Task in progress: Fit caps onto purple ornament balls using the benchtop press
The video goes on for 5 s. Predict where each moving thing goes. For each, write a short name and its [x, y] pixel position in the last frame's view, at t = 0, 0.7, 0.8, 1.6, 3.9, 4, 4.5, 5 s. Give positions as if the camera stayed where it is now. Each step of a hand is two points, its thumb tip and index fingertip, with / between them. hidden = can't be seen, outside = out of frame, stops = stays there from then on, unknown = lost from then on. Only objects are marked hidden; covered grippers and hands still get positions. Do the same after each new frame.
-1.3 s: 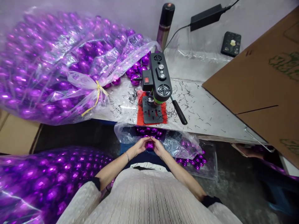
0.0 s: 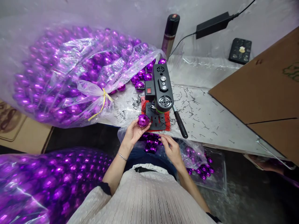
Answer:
shiny purple ornament ball: [143, 121] [152, 113] [152, 113] [157, 117] hidden hidden hidden hidden
shiny purple ornament ball: [140, 86] [140, 86] [140, 86] [140, 86] [137, 94] [139, 103] [149, 114] [156, 117]
black press lever handle: [181, 124] [181, 124] [181, 124] [181, 124] [181, 128] [180, 128] [180, 129] [179, 131]
left hand: [139, 118]/[143, 117] [154, 116]/[149, 109] [155, 117]/[150, 109] [160, 123]/[155, 112] [139, 92]/[137, 89] [139, 101]/[140, 99] [152, 116]/[147, 111] [160, 122]/[154, 112]
right hand: [161, 138]/[157, 136] [166, 140]/[162, 137] [165, 140]/[161, 137] [171, 130]/[182, 119] [178, 124]/[168, 127] [177, 123]/[168, 127] [176, 124]/[167, 127] [175, 126]/[167, 127]

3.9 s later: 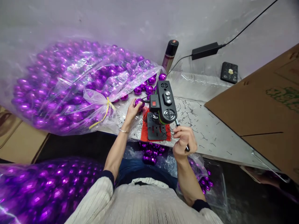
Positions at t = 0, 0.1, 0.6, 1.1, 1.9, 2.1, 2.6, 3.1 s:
shiny purple ornament ball: [139, 104] [141, 112] [152, 124] [158, 127] [158, 128] [158, 126] [155, 148] hidden
black press lever handle: [184, 139] [183, 139] [182, 140] [181, 143] [173, 142] [182, 141] [186, 136] [186, 136]
left hand: [141, 102]/[139, 100] [142, 111]/[142, 108] [154, 126]/[148, 120] [161, 132]/[155, 122] [161, 133]/[156, 122] [161, 132]/[155, 121] [158, 154]/[154, 143] [149, 152]/[148, 144]
right hand: [182, 136]/[172, 138] [181, 135]/[171, 138] [180, 136]/[171, 138] [178, 137]/[170, 138] [173, 141]/[166, 141] [180, 135]/[171, 140] [174, 138]/[184, 127] [153, 165]/[152, 158]

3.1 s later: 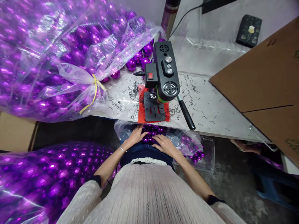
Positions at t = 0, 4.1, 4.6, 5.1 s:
right hand: [152, 144]/[150, 138] [188, 166]/[182, 167] [183, 166]/[180, 167] [164, 159]/[162, 162]

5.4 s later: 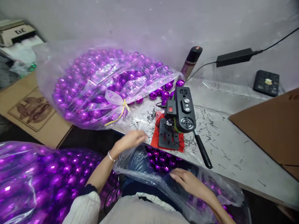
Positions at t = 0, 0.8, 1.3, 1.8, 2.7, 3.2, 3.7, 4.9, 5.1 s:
shiny purple ornament ball: [153, 95] [150, 104] [155, 124] [167, 132] [170, 134] [170, 135] [170, 134] hidden hidden
black press lever handle: [203, 151] [203, 151] [203, 151] [203, 151] [203, 151] [192, 154] [192, 154] [199, 155] [200, 154]
left hand: [147, 137]/[146, 140] [152, 101]/[151, 99] [155, 123]/[153, 118] [170, 138]/[166, 128] [172, 142]/[169, 128] [173, 142]/[170, 128] [173, 142]/[170, 128] [145, 102]/[140, 95] [147, 102]/[143, 95]
right hand: [169, 175]/[167, 180] [165, 174]/[161, 172] [163, 175]/[159, 172] [170, 172]/[164, 167] [187, 161]/[205, 150] [190, 153]/[183, 153] [191, 153]/[182, 153] [194, 144]/[189, 155] [194, 144]/[188, 154]

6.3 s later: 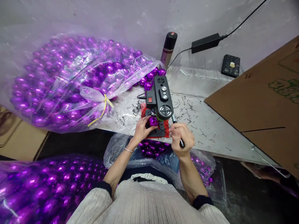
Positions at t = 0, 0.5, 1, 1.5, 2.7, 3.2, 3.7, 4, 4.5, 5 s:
shiny purple ornament ball: hidden hidden hidden hidden hidden hidden [134, 112] [140, 123] [147, 122] [154, 122]
left hand: [157, 127]/[152, 117] [160, 129]/[155, 118] [160, 130]/[155, 118] [161, 129]/[155, 117] [150, 103]/[150, 105] [151, 106]/[150, 105] [136, 109]/[135, 106] [138, 119]/[141, 119] [145, 119]/[146, 119] [157, 126]/[150, 118]
right hand: [173, 129]/[169, 138] [172, 132]/[168, 138] [171, 137]/[165, 138] [175, 132]/[168, 137] [170, 134]/[169, 131] unknown

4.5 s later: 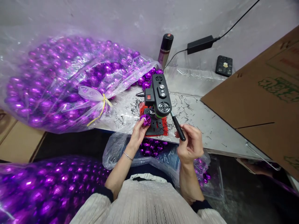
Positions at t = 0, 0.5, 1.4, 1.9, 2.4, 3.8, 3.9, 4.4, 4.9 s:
shiny purple ornament ball: [146, 120] [153, 120] [155, 121] [154, 123] [153, 144] hidden hidden hidden hidden
shiny purple ornament ball: hidden hidden hidden hidden hidden [140, 116] [141, 121] [146, 122] [152, 121]
black press lever handle: [179, 128] [179, 128] [172, 134] [169, 135] [176, 132] [177, 133] [176, 132] [177, 131] [179, 130]
left hand: [144, 118]/[145, 118] [155, 124]/[149, 117] [157, 128]/[152, 118] [158, 127]/[153, 117] [148, 129]/[145, 119] [136, 113]/[138, 113] [137, 118]/[138, 116] [150, 124]/[145, 118] [157, 126]/[152, 116]
right hand: [181, 134]/[182, 127] [180, 135]/[178, 129] [170, 134]/[166, 137] [168, 134]/[164, 137] [173, 128]/[168, 136] [174, 127]/[168, 135] [173, 126]/[168, 135] [173, 126]/[167, 134] [175, 124]/[169, 132]

